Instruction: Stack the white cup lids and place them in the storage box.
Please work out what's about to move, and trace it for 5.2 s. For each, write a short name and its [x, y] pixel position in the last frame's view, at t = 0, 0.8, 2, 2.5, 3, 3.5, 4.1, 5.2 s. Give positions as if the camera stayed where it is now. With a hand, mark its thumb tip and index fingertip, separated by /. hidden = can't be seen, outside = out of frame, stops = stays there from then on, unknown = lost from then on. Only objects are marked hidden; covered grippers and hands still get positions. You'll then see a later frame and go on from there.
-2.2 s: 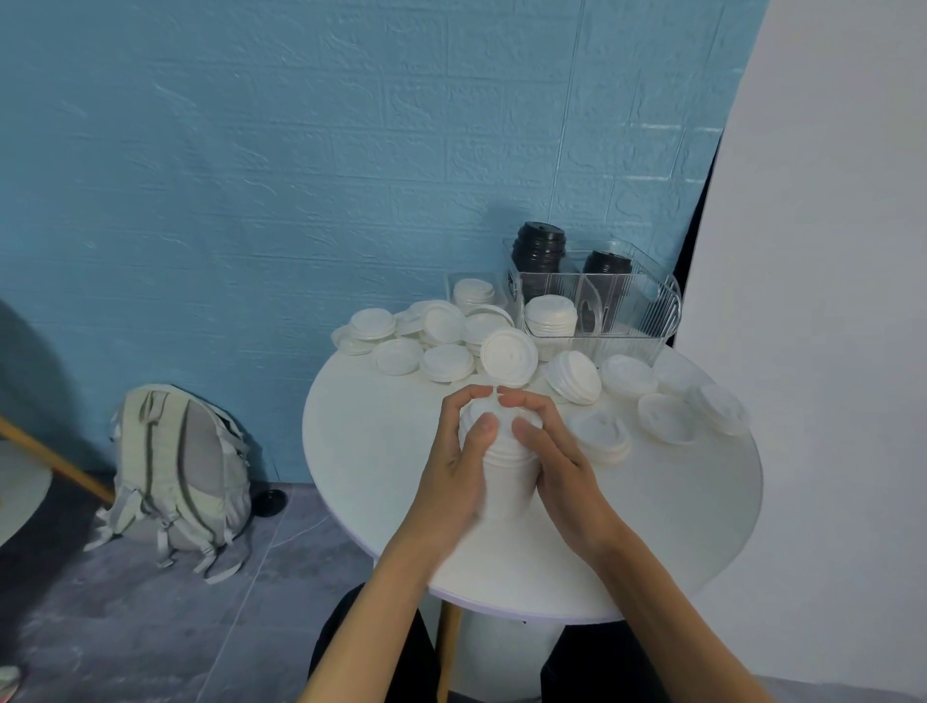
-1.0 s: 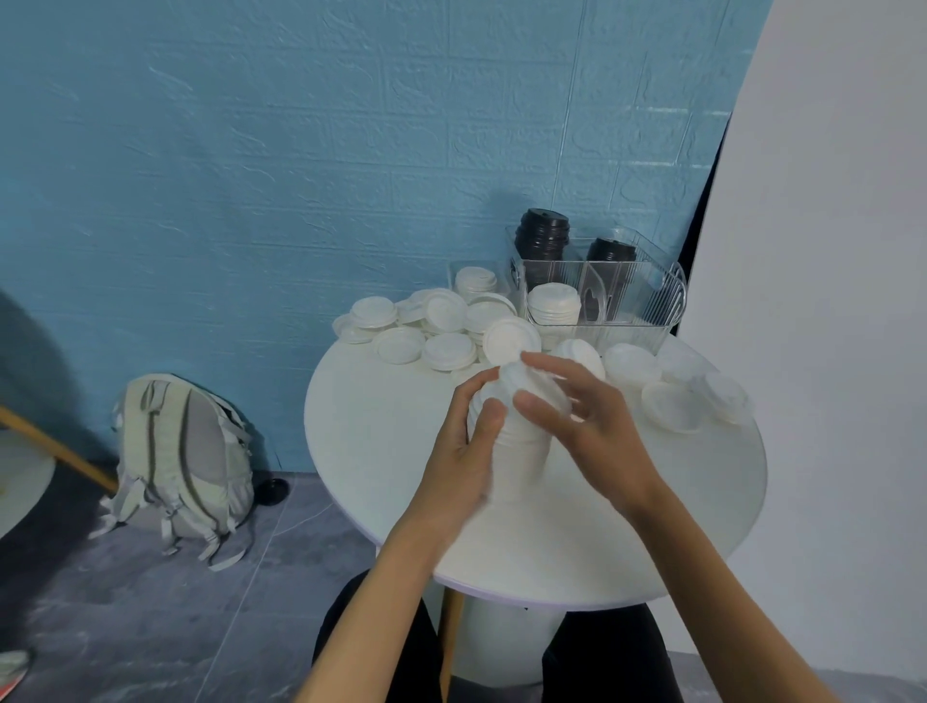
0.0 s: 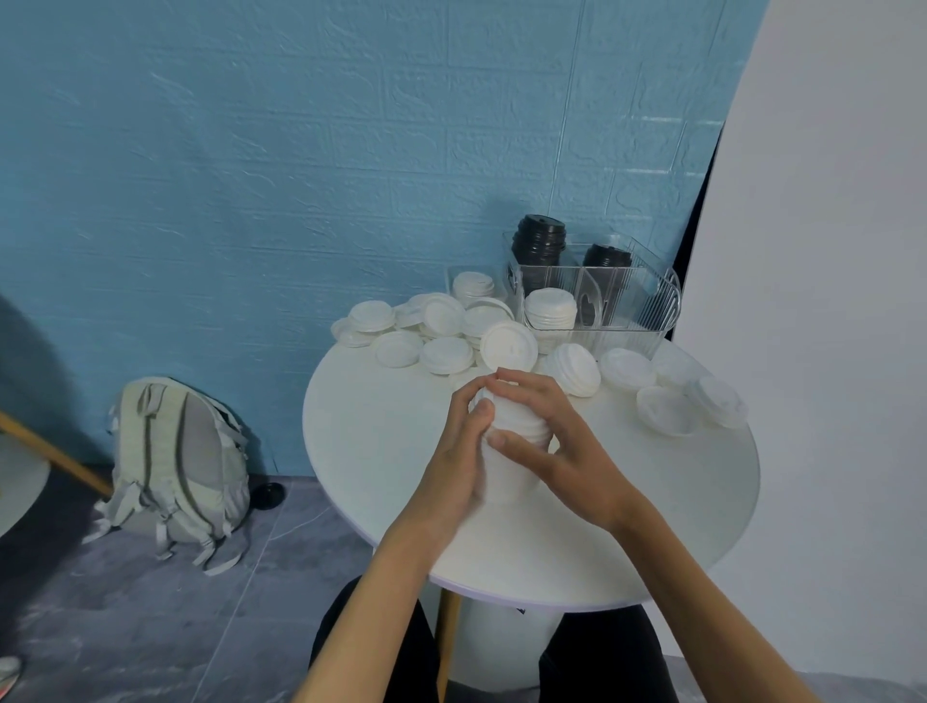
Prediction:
tall stack of white cup lids: [508, 448] [513, 441] [511, 444] [514, 441] [523, 436] [530, 429] [578, 268] [567, 249]
white cup lid: hidden hidden [514, 403] [515, 404] [526, 403] [534, 395] [586, 227] [574, 210]
left hand: [492, 399]/[501, 374] [493, 403]/[504, 377] [497, 404]/[503, 373] [493, 402]/[499, 374] [502, 416]/[501, 377] [512, 417]/[505, 371] [564, 243]/[562, 215] [573, 255]/[547, 204]
right hand: [492, 436]/[486, 389] [531, 438]/[510, 404] [504, 434]/[496, 392] [527, 416]/[530, 368] [536, 435]/[541, 377] [539, 433]/[555, 370] [579, 248]/[592, 218] [576, 227]/[580, 207]

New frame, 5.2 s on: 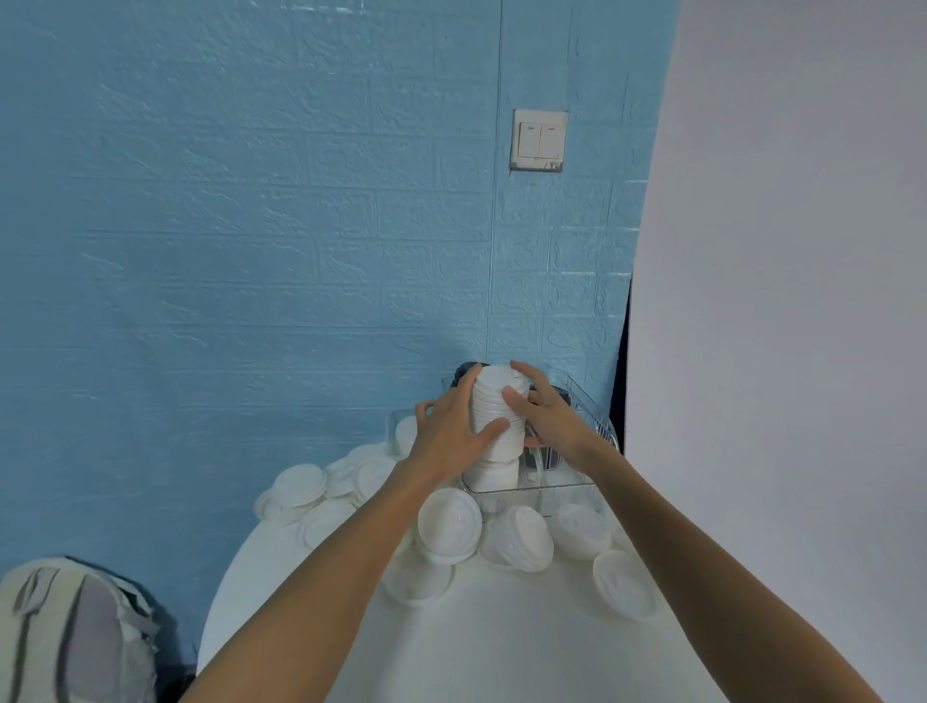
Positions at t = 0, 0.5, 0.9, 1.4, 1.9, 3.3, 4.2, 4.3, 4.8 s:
tall stack of white cup lids: [500, 413] [490, 421] [494, 425] stops
white cup lid: [501, 380] [490, 387] [494, 389] [492, 393] [491, 397] hidden hidden hidden hidden
white cup lid: [417, 580] [417, 580] [417, 580] [417, 580] [417, 580] [417, 580] [429, 617] [432, 648] [417, 654]
left hand: [508, 416]/[478, 365] [499, 424]/[466, 374] [502, 432]/[479, 379] [502, 437]/[484, 388] [503, 438]/[484, 393] [433, 494]/[420, 437] [430, 675]/[434, 627] [430, 697]/[432, 671] [381, 631]/[400, 623]
right hand: [507, 391]/[510, 366] [490, 391]/[497, 373] [494, 405]/[502, 379] [496, 422]/[495, 391] [495, 427]/[495, 397] [469, 513]/[471, 461] [470, 682]/[457, 607] [470, 683]/[456, 610] [472, 689]/[464, 626]

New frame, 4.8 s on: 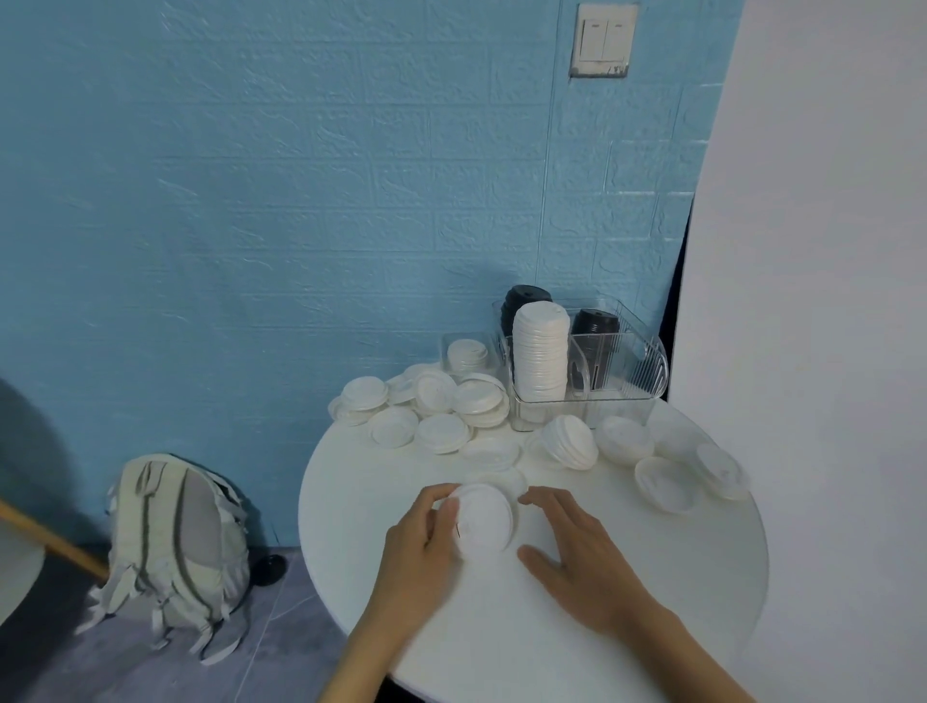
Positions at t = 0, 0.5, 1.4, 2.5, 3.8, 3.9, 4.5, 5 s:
white cup lid: [479, 520] [480, 554] stops
white cup lid: [500, 483] [500, 483] [503, 523] [479, 546] [476, 546] [476, 545] hidden hidden
white cup lid: [491, 452] [491, 452] [491, 452] [491, 452] [510, 481] [513, 463] [472, 544] [474, 548]
left hand: [449, 501]/[465, 497] [515, 572]/[490, 506] [510, 592]/[476, 481] [506, 585]/[477, 508] [499, 579]/[472, 504] [499, 580]/[467, 492] stops
right hand: [526, 551]/[518, 505] [525, 539]/[514, 509] [535, 498]/[524, 514] [475, 545]/[481, 517] [497, 514]/[490, 448] [488, 492]/[491, 428] [469, 558]/[465, 517] [473, 570]/[469, 519]

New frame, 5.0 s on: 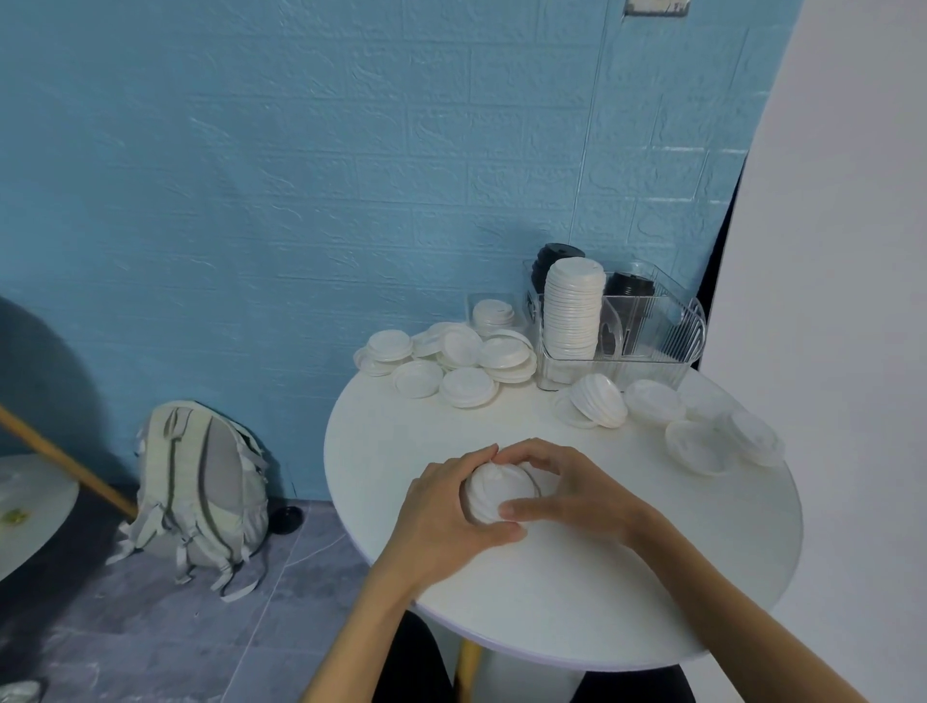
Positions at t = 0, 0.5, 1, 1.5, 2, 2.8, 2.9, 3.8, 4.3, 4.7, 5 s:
white cup lid: [468, 386] [468, 386] [463, 385] [478, 404] [480, 482] [488, 482] [493, 480] [489, 475] [489, 475] [495, 477] [519, 484]
white cup lid: [388, 345] [388, 345] [388, 345] [388, 345] [388, 345] [388, 345] [388, 345] [388, 340] [381, 349] [386, 346] [461, 437]
left hand: [524, 530]/[495, 440] [523, 526]/[486, 437] [511, 522]/[483, 448] [511, 526]/[483, 450] [515, 534]/[465, 423] [501, 541]/[481, 438] [473, 496]/[462, 416] [416, 353]/[377, 326] [403, 366]/[369, 336] [414, 374]/[380, 326] [482, 471]/[460, 399]
right hand: [498, 511]/[495, 464] [490, 495]/[489, 445] [449, 397]/[461, 362] [458, 425]/[477, 382] [472, 505]/[470, 455] [477, 515]/[478, 472] [478, 513]/[481, 469] [477, 510]/[478, 468] [477, 509]/[477, 467] [482, 513]/[482, 470] [505, 518]/[503, 471]

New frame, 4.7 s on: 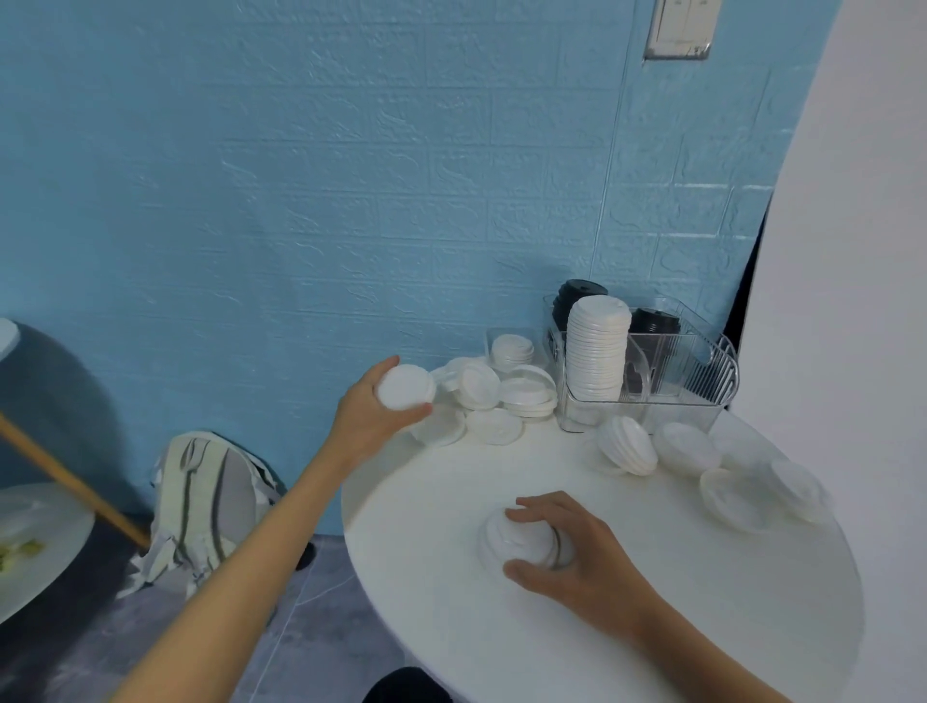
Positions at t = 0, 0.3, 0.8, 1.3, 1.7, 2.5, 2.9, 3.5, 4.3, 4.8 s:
white cup lid: [521, 535] [547, 542] [555, 543] hidden hidden hidden hidden hidden hidden hidden
white cup lid: [406, 387] [485, 488] [520, 505] [552, 537] [552, 537] hidden hidden hidden hidden hidden
white cup lid: hidden hidden hidden [442, 509] [470, 522] [548, 531] [547, 533] [544, 531] [548, 530] hidden
white cup lid: [439, 425] [439, 425] [439, 425] [439, 425] [439, 425] [439, 425] [439, 425] [437, 422] [523, 458] [542, 516]
left hand: [435, 416]/[400, 366] [506, 524]/[482, 445] [548, 544]/[508, 455] [572, 586]/[538, 476] [494, 559]/[493, 471] [590, 577]/[550, 500] [581, 578]/[555, 494] [469, 445]/[420, 397] [548, 510]/[518, 425] [574, 561]/[543, 485]
right hand: [507, 575]/[506, 524] [533, 580]/[529, 526] [531, 596]/[554, 489] [531, 599]/[538, 514] [534, 558]/[539, 512] [528, 603]/[550, 486] [520, 585]/[547, 482] [522, 574]/[545, 486] [525, 579]/[555, 478] [526, 586]/[555, 474]

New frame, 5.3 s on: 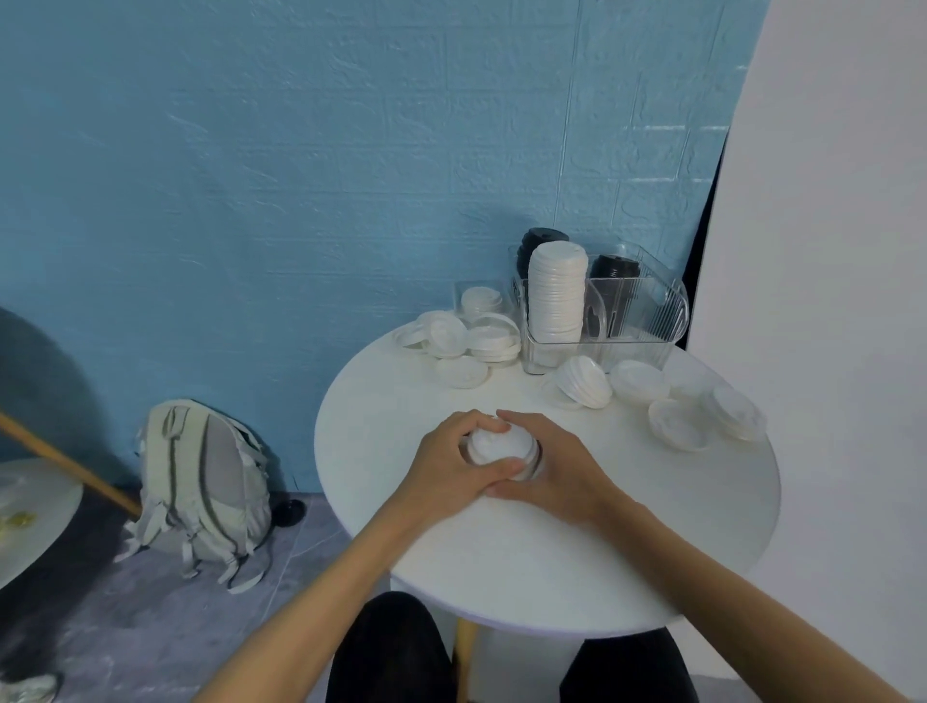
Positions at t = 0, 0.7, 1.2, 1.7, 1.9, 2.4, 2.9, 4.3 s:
white cup lid: [462, 371] [463, 373] [482, 392] [503, 408] [509, 417] [510, 428] stops
left hand: [523, 463]/[508, 429] [460, 395]/[467, 365] [476, 399]/[475, 397] [488, 388]/[487, 381] [504, 406]/[492, 395] [502, 418]/[494, 417] [444, 364]/[411, 318] [467, 374]/[450, 335]
right hand: [482, 493]/[497, 415] [483, 479]/[501, 407] [490, 472]/[511, 405] [488, 475]/[516, 387] [488, 473]/[515, 386] [495, 448]/[510, 404] stops

